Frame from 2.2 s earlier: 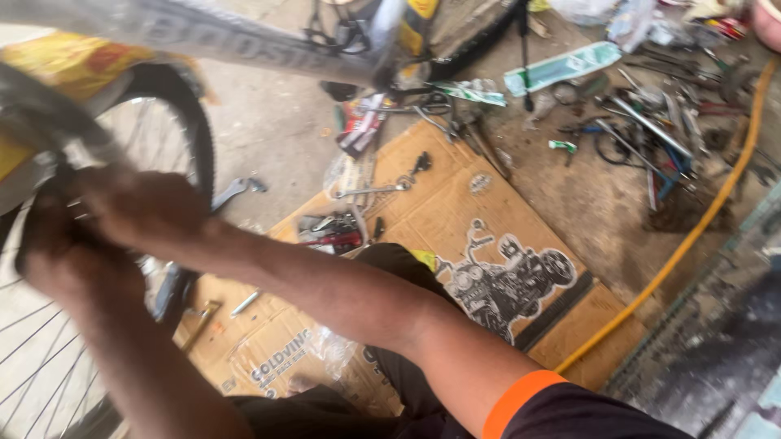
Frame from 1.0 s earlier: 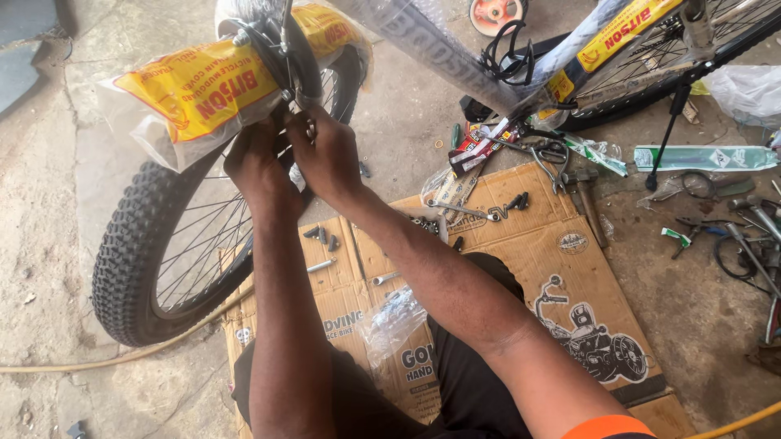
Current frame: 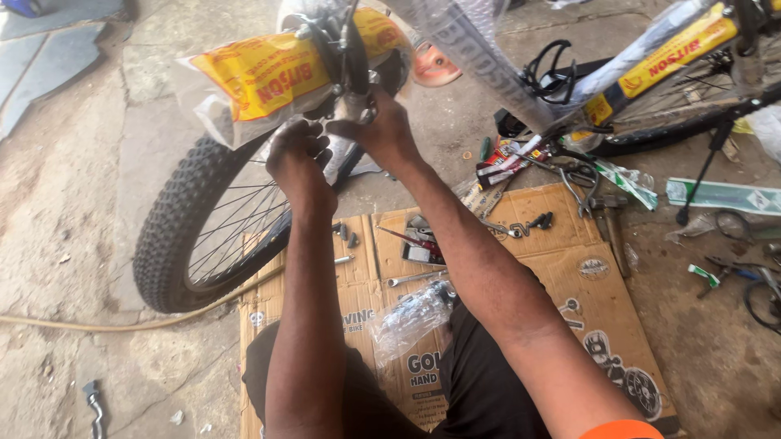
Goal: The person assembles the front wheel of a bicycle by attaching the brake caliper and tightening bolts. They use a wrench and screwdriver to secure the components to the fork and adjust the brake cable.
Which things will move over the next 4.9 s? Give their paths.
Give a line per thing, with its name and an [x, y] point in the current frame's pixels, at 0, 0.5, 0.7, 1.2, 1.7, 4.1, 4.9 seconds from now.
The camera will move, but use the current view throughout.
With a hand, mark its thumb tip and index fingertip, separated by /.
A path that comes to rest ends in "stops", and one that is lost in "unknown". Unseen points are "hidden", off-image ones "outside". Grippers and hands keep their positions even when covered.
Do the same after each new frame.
left hand: [299, 128]/[308, 121] [295, 149]/[301, 136] [283, 146]/[284, 137] [328, 149]/[329, 144] [465, 341]/[456, 338] [331, 127]/[346, 132] [340, 119]/[351, 96]
right hand: [331, 124]/[349, 87] [338, 118]/[350, 98] [337, 118]/[350, 99] [333, 115]/[340, 89] [337, 116]/[345, 91] [386, 90]/[393, 85] [397, 195]/[394, 197]

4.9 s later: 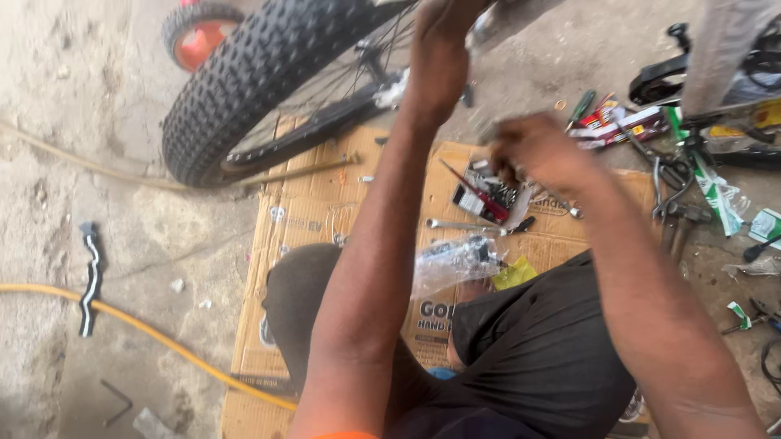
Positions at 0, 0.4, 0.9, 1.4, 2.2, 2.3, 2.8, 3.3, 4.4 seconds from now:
small steel wrench: hidden hidden [525, 23] [527, 16] [526, 54] [524, 60] [524, 62] [525, 64] [497, 17]
left hand: [467, 12]/outside [469, 12]/outside outside [472, 0]/outside [509, 3]/outside outside outside outside outside
right hand: [492, 139]/[484, 138] [515, 67]/[510, 67] [535, 32]/[540, 33] [532, 21]/[526, 37] [520, 74]/[521, 78] [522, 78]/[523, 79] [522, 90]/[523, 89] [519, 81]/[522, 83] [500, 28]/[485, 34]

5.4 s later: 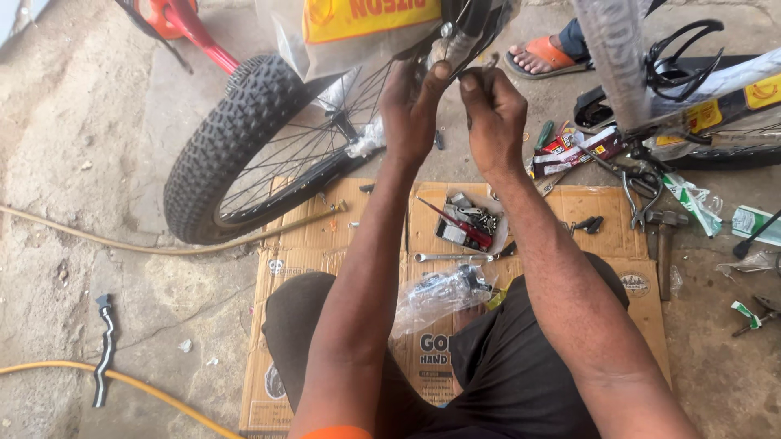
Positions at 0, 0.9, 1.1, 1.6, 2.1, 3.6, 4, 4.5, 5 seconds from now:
small steel wrench: [484, 68] [483, 82] [497, 83] [514, 92] hidden [425, 80] [433, 76] [433, 94] [432, 110]
left hand: [440, 69]/[428, 49] [429, 54]/[431, 46] [438, 52]/[439, 45] unknown
right hand: [464, 80]/[463, 91] [464, 94]/[464, 103] [476, 99]/[475, 106] [493, 101]/[493, 113] [488, 108]/[482, 116] [428, 93]/[418, 97] [439, 84]/[434, 85] [446, 112]/[444, 112] [441, 103]/[434, 99]

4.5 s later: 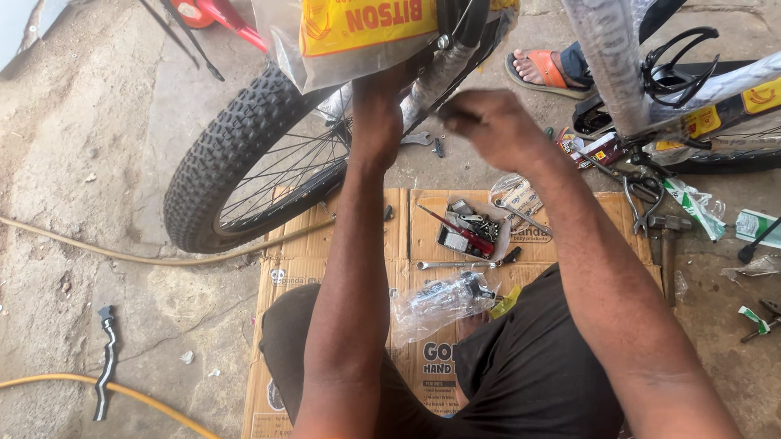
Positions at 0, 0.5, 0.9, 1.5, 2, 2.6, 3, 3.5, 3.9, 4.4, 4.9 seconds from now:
small steel wrench: [433, 103] [433, 119] [443, 97] [448, 69] [453, 67] [442, 82] [435, 86] [459, 111] [476, 101] [506, 98] [513, 80]
left hand: [397, 79]/[399, 49] [401, 82]/[404, 55] [400, 85]/[406, 56] [392, 89]/[408, 58] [392, 92]/[409, 57] [390, 91]/[405, 53] [395, 74]/[408, 49] [440, 67]/[442, 52] [447, 65]/[449, 66] [462, 55]/[463, 54] [465, 60]/[464, 72]
right hand: [447, 121]/[445, 121] [442, 112]/[435, 108] [451, 101]/[449, 95] [454, 74]/[467, 66] [458, 70]/[471, 62] [448, 83]/[458, 84] [440, 85]/[442, 84] [466, 111]/[465, 105] [489, 106]/[489, 97] [516, 100]/[518, 95] [530, 88]/[533, 92]

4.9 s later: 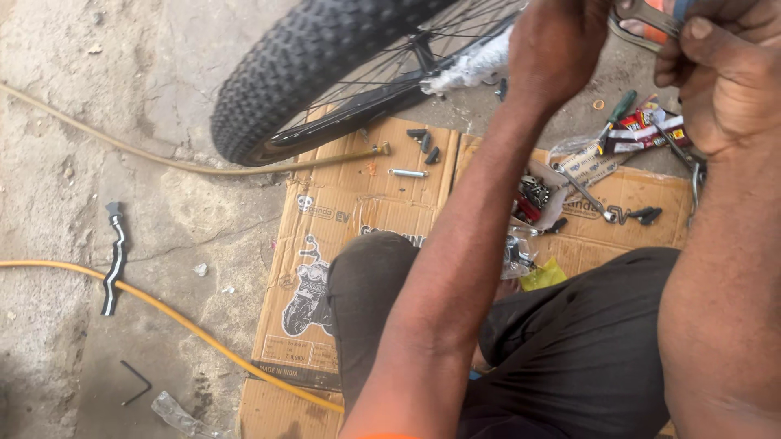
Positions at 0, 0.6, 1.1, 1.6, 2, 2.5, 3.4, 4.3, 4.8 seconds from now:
small steel wrench: [665, 22] [638, 27] [635, 36] [632, 17] [667, 1] [671, 7] outside outside outside
bicycle front wheel and fork with wrapped mudguard: [409, 43] [422, 37] [417, 23] [410, 32] [414, 39] [420, 46] [411, 36] [415, 30] [414, 31]
left hand: outside outside outside outside outside [584, 0]/outside outside outside outside
right hand: [683, 37]/[686, 44] [669, 33]/[676, 30] [646, 53]/[653, 24] [643, 32]/[651, 12] [677, 25]/[698, 4] [674, 18]/[692, 4] outside outside outside

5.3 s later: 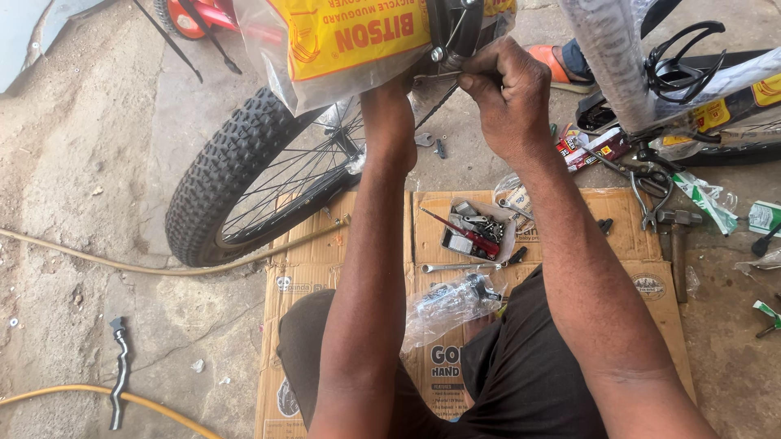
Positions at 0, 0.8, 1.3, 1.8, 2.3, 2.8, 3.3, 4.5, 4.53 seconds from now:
small steel wrench: [447, 76] [444, 77] [442, 77] [435, 89] [440, 91] [471, 91] [461, 101] [528, 127] [516, 132]
left hand: [392, 59]/[400, 49] [399, 57]/[423, 69] [396, 59]/[416, 78] [401, 70]/[419, 79] [420, 96]/[415, 83] [399, 93]/[406, 81] [409, 94]/[408, 77] [447, 106]/[426, 85] [448, 106]/[426, 86]
right hand: [461, 73]/[474, 74] [450, 82]/[475, 72] [446, 79]/[471, 70] [447, 86]/[448, 93] [451, 97]/[454, 120] [482, 97]/[502, 99] [464, 104]/[482, 96] [523, 147]/[518, 122] [511, 150]/[506, 124]

